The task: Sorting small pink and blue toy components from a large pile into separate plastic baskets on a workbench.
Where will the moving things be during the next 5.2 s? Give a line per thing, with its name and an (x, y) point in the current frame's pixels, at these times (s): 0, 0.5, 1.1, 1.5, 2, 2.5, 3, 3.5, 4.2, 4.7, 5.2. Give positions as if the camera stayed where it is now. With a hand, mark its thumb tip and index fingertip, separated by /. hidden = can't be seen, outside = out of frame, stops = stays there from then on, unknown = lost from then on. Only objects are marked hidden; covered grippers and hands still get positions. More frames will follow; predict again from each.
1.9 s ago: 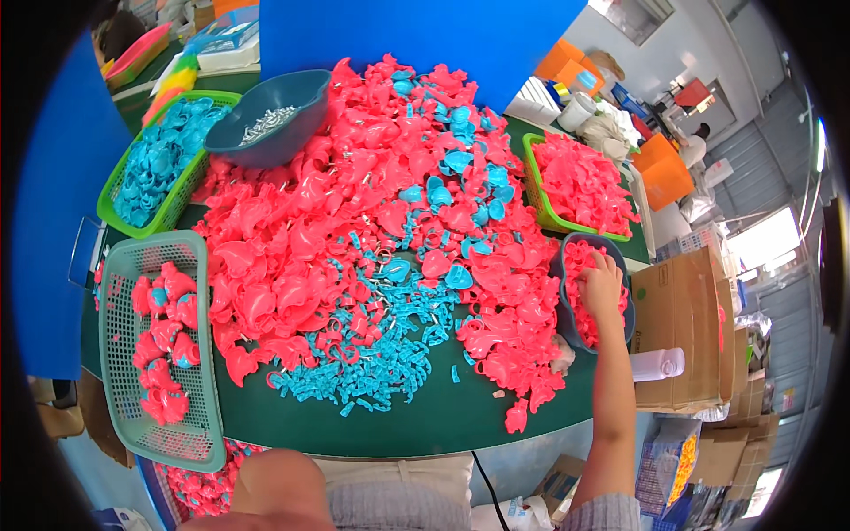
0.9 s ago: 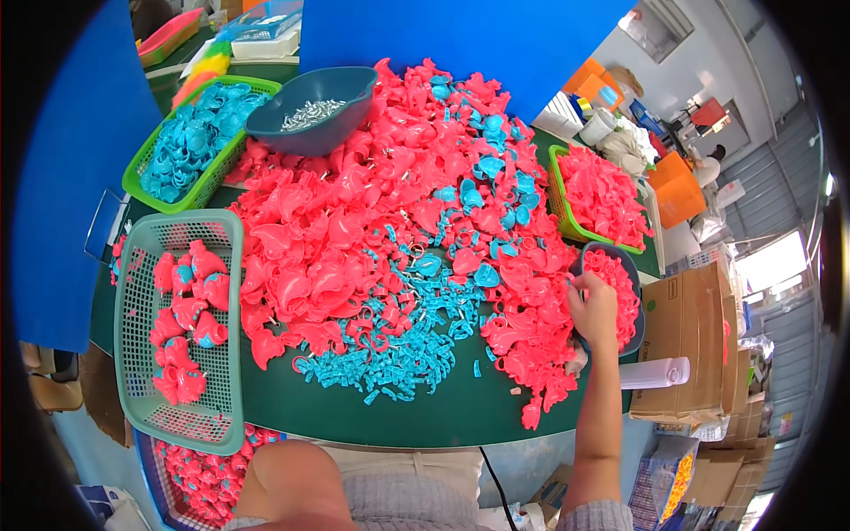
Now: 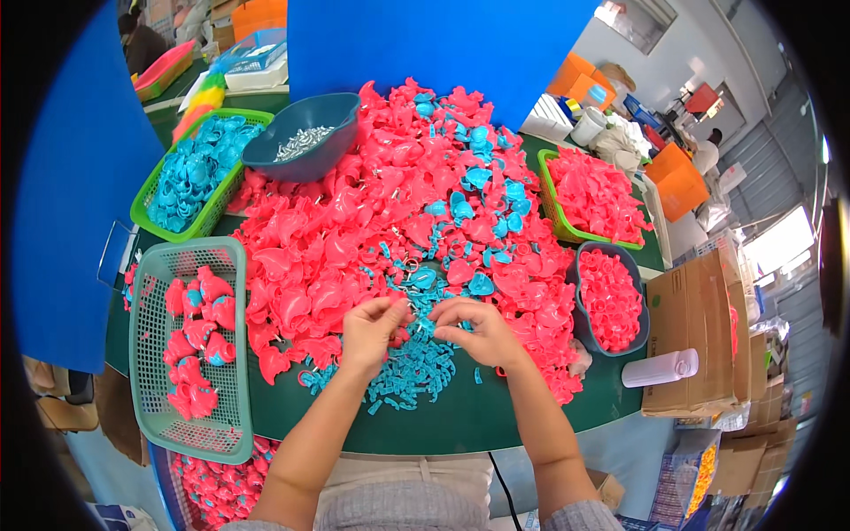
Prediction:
rounded pink toy shell: (460, 272) (460, 272) (437, 266) (424, 262) (433, 285) (429, 301) (431, 324) (434, 319) (424, 317) (412, 317) (404, 317)
flat pink toy body half: hidden (509, 283) (509, 278) (553, 272) (518, 266) (543, 274) hidden hidden hidden hidden hidden
left hand: (404, 303)/(406, 305) (449, 338)/(449, 326) (461, 285)/(469, 269) (435, 264)/(431, 247) (421, 276)/(426, 264) (425, 292)/(428, 280) (426, 315)/(436, 303) (428, 317)/(435, 301) (411, 309)/(421, 291) (398, 299)/(420, 287) (379, 292)/(414, 280)
right hand: (437, 330)/(441, 324) (484, 335)/(489, 315) (498, 300)/(511, 276) (546, 273)/(559, 261) (517, 276)/(521, 267) (538, 289)/(545, 286) (566, 253)/(561, 259) (549, 254)/(555, 247) (532, 307)/(550, 291) (417, 280)/(428, 233) (408, 326)/(411, 290)

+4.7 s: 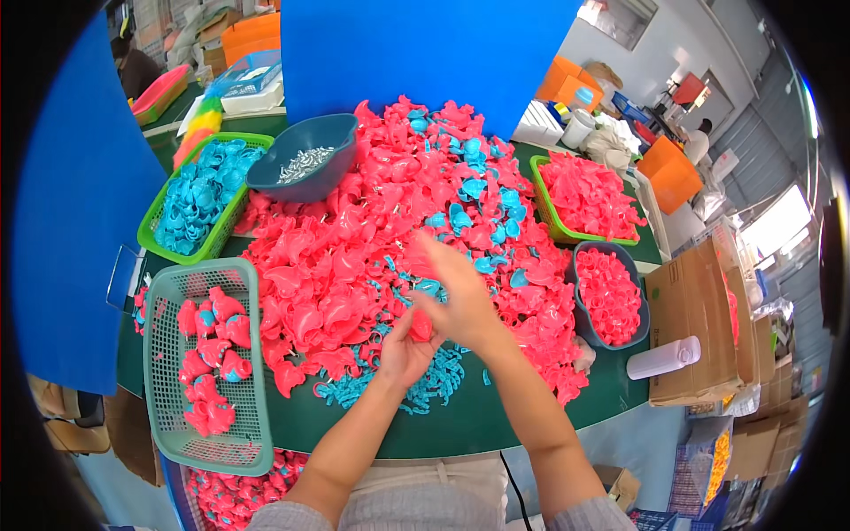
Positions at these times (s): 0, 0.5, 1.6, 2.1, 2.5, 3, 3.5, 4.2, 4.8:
rounded pink toy shell: (420, 325) (415, 325) (421, 366) hidden hidden hidden hidden hidden hidden
small pink toy shell: hidden hidden hidden hidden hidden (508, 333) (495, 346) hidden hidden
left hand: (405, 309)/(425, 296) (387, 304)/(419, 290) (407, 352)/(417, 344) (111, 300)/(113, 295) (207, 284)/(208, 265) (502, 364)/(512, 334) (495, 356)/(493, 333) (514, 385)/(520, 369) (488, 358)/(497, 349)
right hand: (423, 290)/(431, 245) (417, 334)/(417, 300) (432, 363)/(437, 326) (550, 343)/(552, 333) (538, 363)/(552, 348) (523, 406)/(571, 380) (540, 393)/(562, 376) (539, 383)/(543, 379) (598, 324)/(604, 316)

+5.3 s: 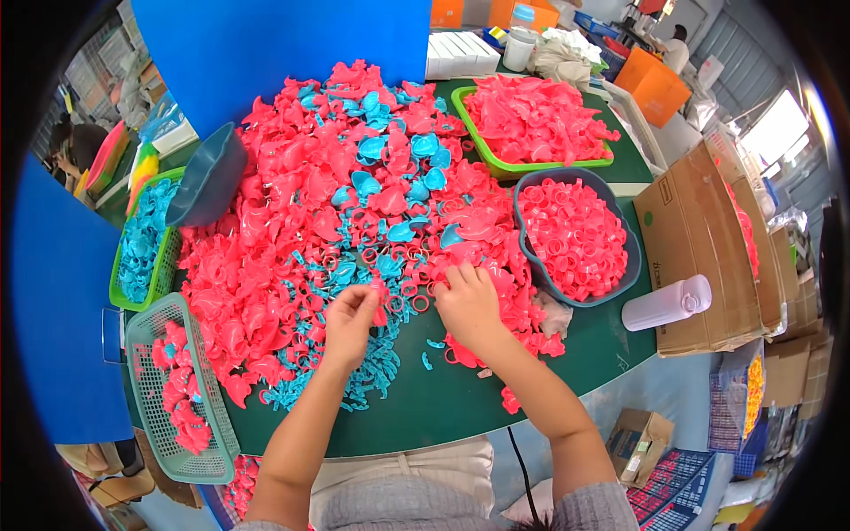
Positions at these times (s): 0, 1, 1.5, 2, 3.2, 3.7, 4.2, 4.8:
bunch of small pink rings: (372, 299) (419, 271) hidden hidden hidden hidden hidden hidden
left hand: (374, 294)/(377, 291) (417, 239)/(424, 240) (516, 205)/(512, 196) (400, 311)/(396, 303) (489, 229)/(489, 219) (508, 243)/(507, 229) (437, 362)/(439, 337) (426, 386)/(424, 380)
right hand: (443, 299)/(440, 292) (574, 231)/(585, 224) (509, 280)/(509, 272) (428, 303)/(430, 298) (497, 267)/(501, 259) (569, 238)/(573, 230) (477, 305)/(480, 303) (444, 301)/(444, 283)

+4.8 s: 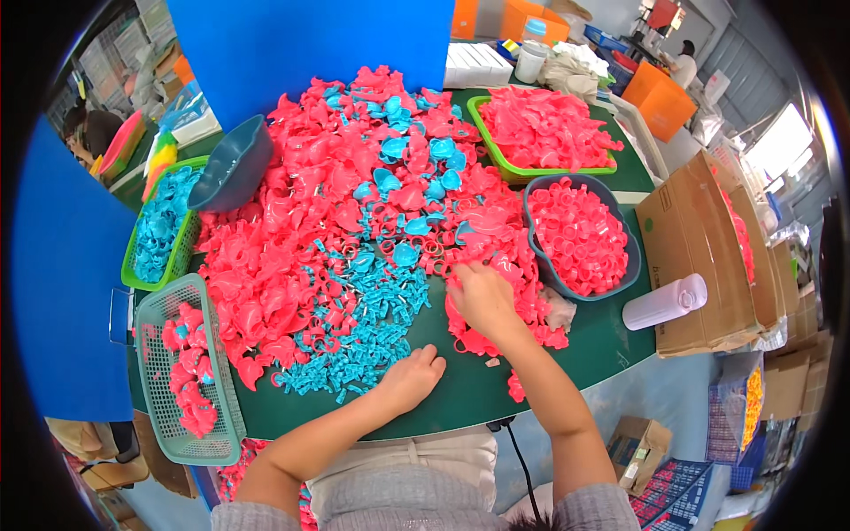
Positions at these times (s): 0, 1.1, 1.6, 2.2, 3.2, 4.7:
bunch of small pink rings: hidden (429, 289) (402, 292) (455, 254) hidden hidden
left hand: (434, 375)/(433, 369) (405, 270)/(424, 271) (387, 270)/(400, 271) (443, 234)/(452, 231) (570, 222)/(556, 193) (379, 229)/(378, 220)
right hand: (455, 293)/(455, 276) (432, 297)/(427, 278) (444, 264)/(435, 254) (478, 230)/(484, 220) (590, 202)/(588, 191) (436, 246)/(434, 241)

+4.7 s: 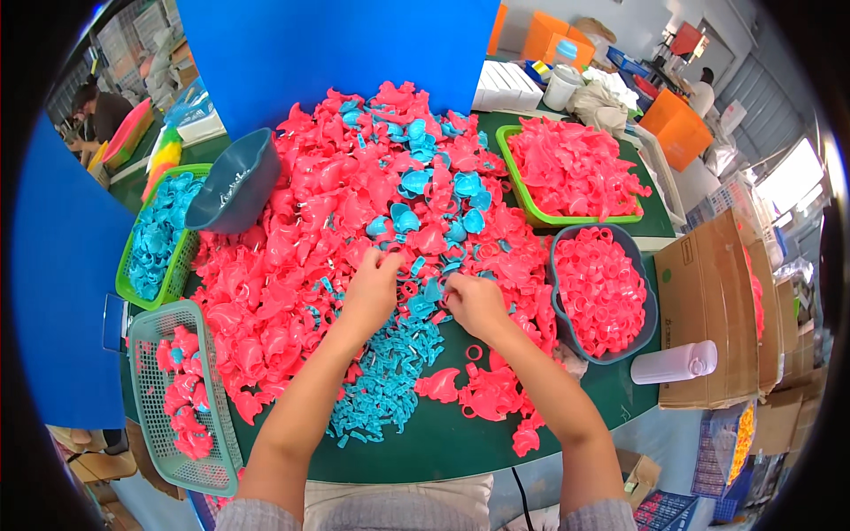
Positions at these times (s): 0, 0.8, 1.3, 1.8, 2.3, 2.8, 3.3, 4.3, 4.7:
left hand: (391, 270)/(392, 261) (412, 276)/(403, 268) (397, 261)/(391, 268) (390, 298)/(389, 293) (385, 302)/(384, 298) (428, 281)/(427, 281) (606, 329)/(615, 311) (378, 392)/(379, 376) (374, 361)/(377, 355)
right hand: (452, 292)/(450, 287) (515, 323)/(511, 315) (461, 332)/(457, 325) (463, 319)/(457, 309) (442, 323)/(442, 317) (549, 296)/(545, 288) (612, 261)/(613, 248) (448, 342)/(440, 332) (388, 366)/(380, 345)

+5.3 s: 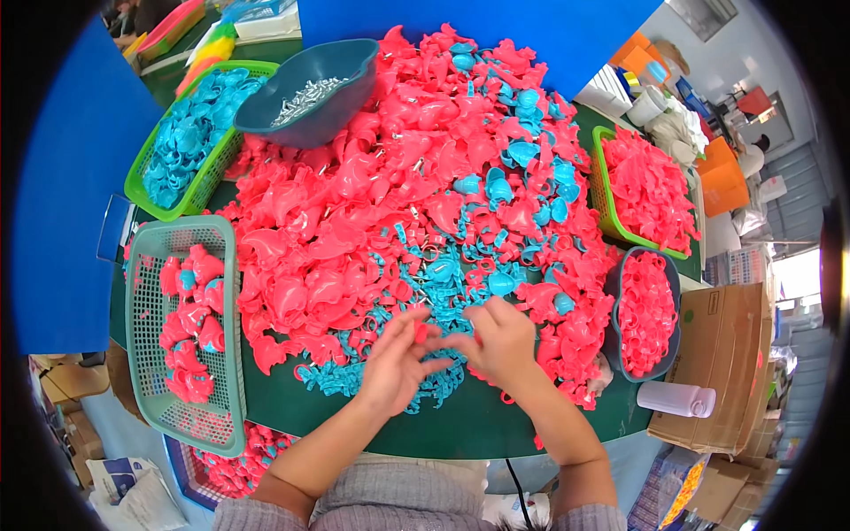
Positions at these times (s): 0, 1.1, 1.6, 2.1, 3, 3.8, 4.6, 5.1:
handful of pink plastic rings: (421, 332) (378, 333) (386, 345) (371, 385) (363, 389) (366, 390) (362, 390) (353, 401)
left hand: (413, 323)/(425, 313) (371, 322)/(375, 316) (388, 324)/(401, 326) (363, 362)/(377, 366) (346, 364)/(360, 365) (350, 367)/(369, 365) (344, 364)/(360, 362) (336, 378)/(353, 376)
right hand: (443, 340)/(461, 316) (441, 308)/(447, 302) (430, 334)/(425, 320) (395, 336)/(407, 328) (369, 360)/(364, 350) (422, 318)/(420, 307) (391, 327)/(389, 313) (372, 342)/(371, 331)

